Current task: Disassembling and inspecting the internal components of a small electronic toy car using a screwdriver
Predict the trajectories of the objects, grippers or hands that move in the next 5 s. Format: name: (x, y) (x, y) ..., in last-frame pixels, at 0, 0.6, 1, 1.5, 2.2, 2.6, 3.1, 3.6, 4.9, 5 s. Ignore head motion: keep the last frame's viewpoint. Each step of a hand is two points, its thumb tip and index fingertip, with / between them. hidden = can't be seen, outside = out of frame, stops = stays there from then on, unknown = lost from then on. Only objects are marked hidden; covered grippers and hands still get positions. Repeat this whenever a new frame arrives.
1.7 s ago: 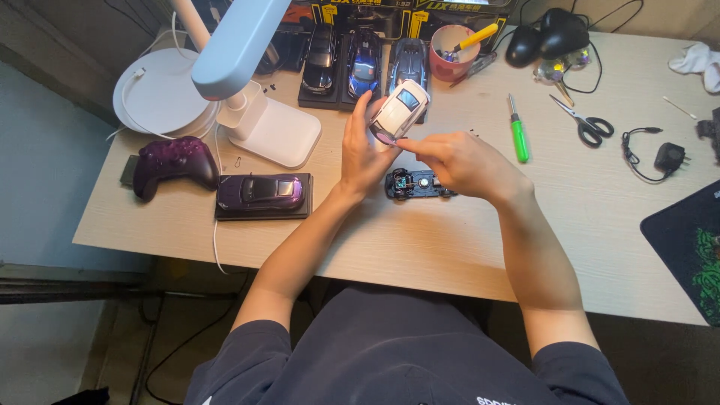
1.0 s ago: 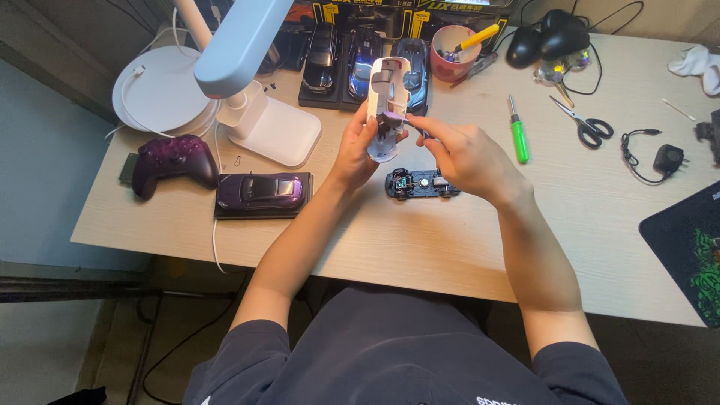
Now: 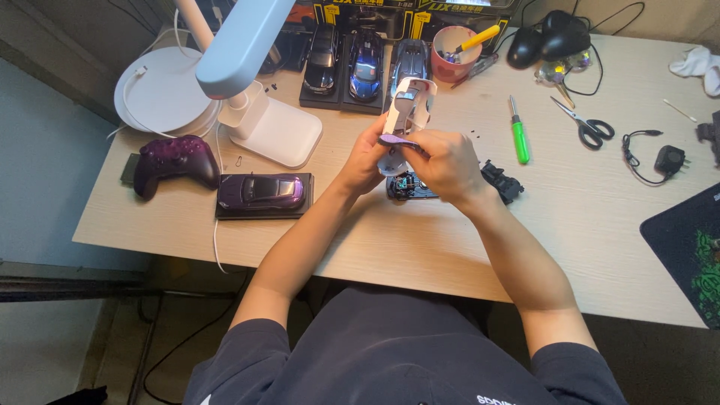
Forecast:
white toy car body shell: (406, 123) (403, 121) (391, 114) (386, 119) (388, 139) (390, 137) (398, 130) (385, 128) stops
purple and black toothbrush: (416, 149) (427, 139) (497, 108) (499, 111) (508, 104) (527, 100) (526, 109) (550, 93) (603, 123) (606, 123)
left hand: (391, 137)/(403, 106) (384, 127)/(404, 105) (377, 110)/(390, 98) (394, 140)/(382, 104) (389, 158)/(397, 124) (388, 160)/(399, 126) (417, 152)/(414, 131) (425, 185)/(425, 151) (424, 192)/(429, 161) (423, 191)/(430, 161)
right hand: (402, 141)/(405, 150) (412, 137)/(404, 141) (471, 111)/(472, 88) (474, 119)/(473, 102) (492, 120)/(486, 104) (508, 116)/(504, 103) (507, 124)/(504, 113) (533, 109)/(530, 91) (582, 136)/(581, 120) (584, 138)/(585, 116)

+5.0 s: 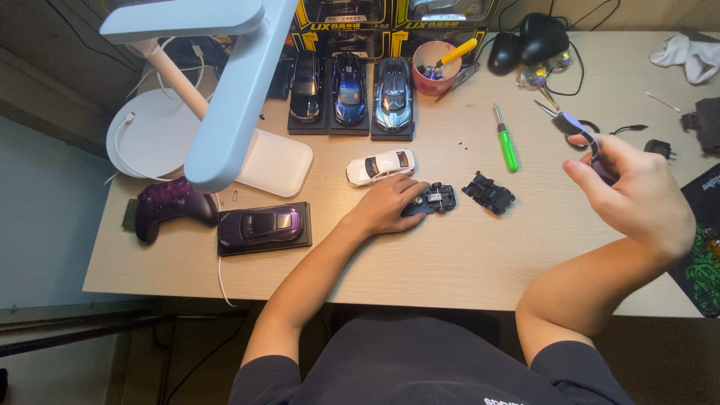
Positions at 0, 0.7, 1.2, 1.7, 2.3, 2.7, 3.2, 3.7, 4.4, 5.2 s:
purple and black toothbrush: (593, 151) (624, 164) (609, 170) (640, 152) (495, 160) (538, 170) (566, 209) (552, 211) stops
toy car chassis with wheels and wiring: (424, 200) (424, 200) (424, 200) (424, 200) (424, 200) (424, 200) (424, 200) hidden hidden (441, 217)
black plastic car interior insert: (488, 194) (488, 194) (500, 201) (485, 127) (448, 118) (448, 131) (419, 238) (432, 198) (429, 199) (445, 169)
left hand: (423, 215)/(427, 186) (457, 208)/(456, 171) (494, 195)/(496, 196) (468, 127)/(484, 106) (429, 116)/(442, 93) (436, 135)/(443, 108) (412, 249)/(417, 234) (424, 205)/(428, 187) (421, 212)/(427, 186) (435, 188)/(428, 168)
right hand: (573, 166)/(572, 143) (602, 176)/(603, 150) (597, 185)/(596, 158) (630, 169)/(635, 126) (496, 172)/(475, 143) (540, 184)/(521, 150) (562, 218)/(565, 206) (552, 216)/(552, 206) (554, 214)/(551, 205) (442, 194)/(429, 193)

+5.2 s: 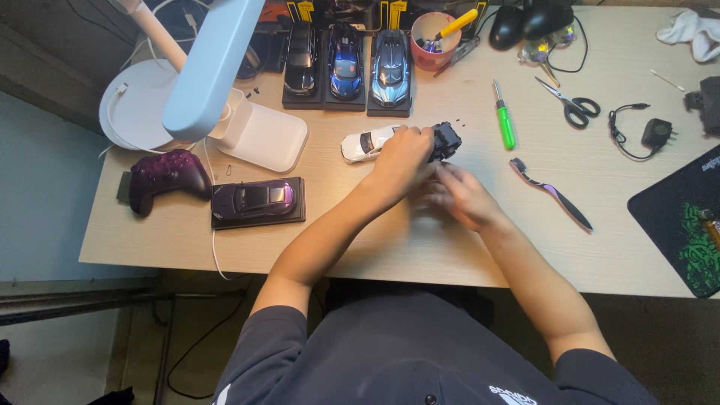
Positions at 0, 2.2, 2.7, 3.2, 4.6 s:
toy car chassis with wheels and wiring: (433, 191) (395, 164) (396, 163) (399, 163) (419, 169)
black plastic car interior insert: (439, 143) (404, 143) (405, 142) (407, 143) (417, 145)
left hand: (429, 164)/(423, 142) (387, 140)/(395, 138) (391, 138)/(398, 137) (392, 140)/(398, 136) (404, 147)/(408, 145)

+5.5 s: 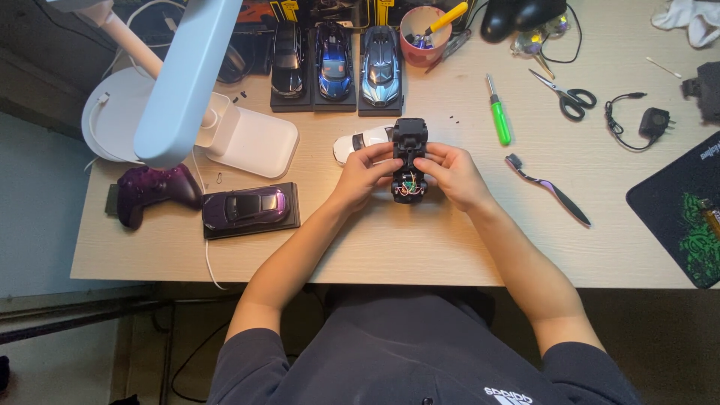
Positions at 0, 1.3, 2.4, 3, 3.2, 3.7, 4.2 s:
toy car chassis with wheels and wiring: (409, 171) (407, 167) (407, 167) (408, 175) (411, 180) (408, 193) (407, 191)
black plastic car interior insert: (409, 145) (402, 137) (399, 137) (408, 149) (412, 158) (410, 174) (407, 172)
left hand: (405, 163)/(401, 145) (396, 155)/(394, 140) (400, 161)/(399, 139) (404, 173)/(406, 148) (405, 169)/(409, 152) (405, 165)/(407, 161) (407, 168)/(408, 161)
right hand: (413, 161)/(410, 148) (421, 155)/(420, 156) (423, 156)/(422, 155) (419, 165)/(415, 147) (424, 153)/(417, 157) (412, 162)/(415, 168) (417, 155)/(414, 164)

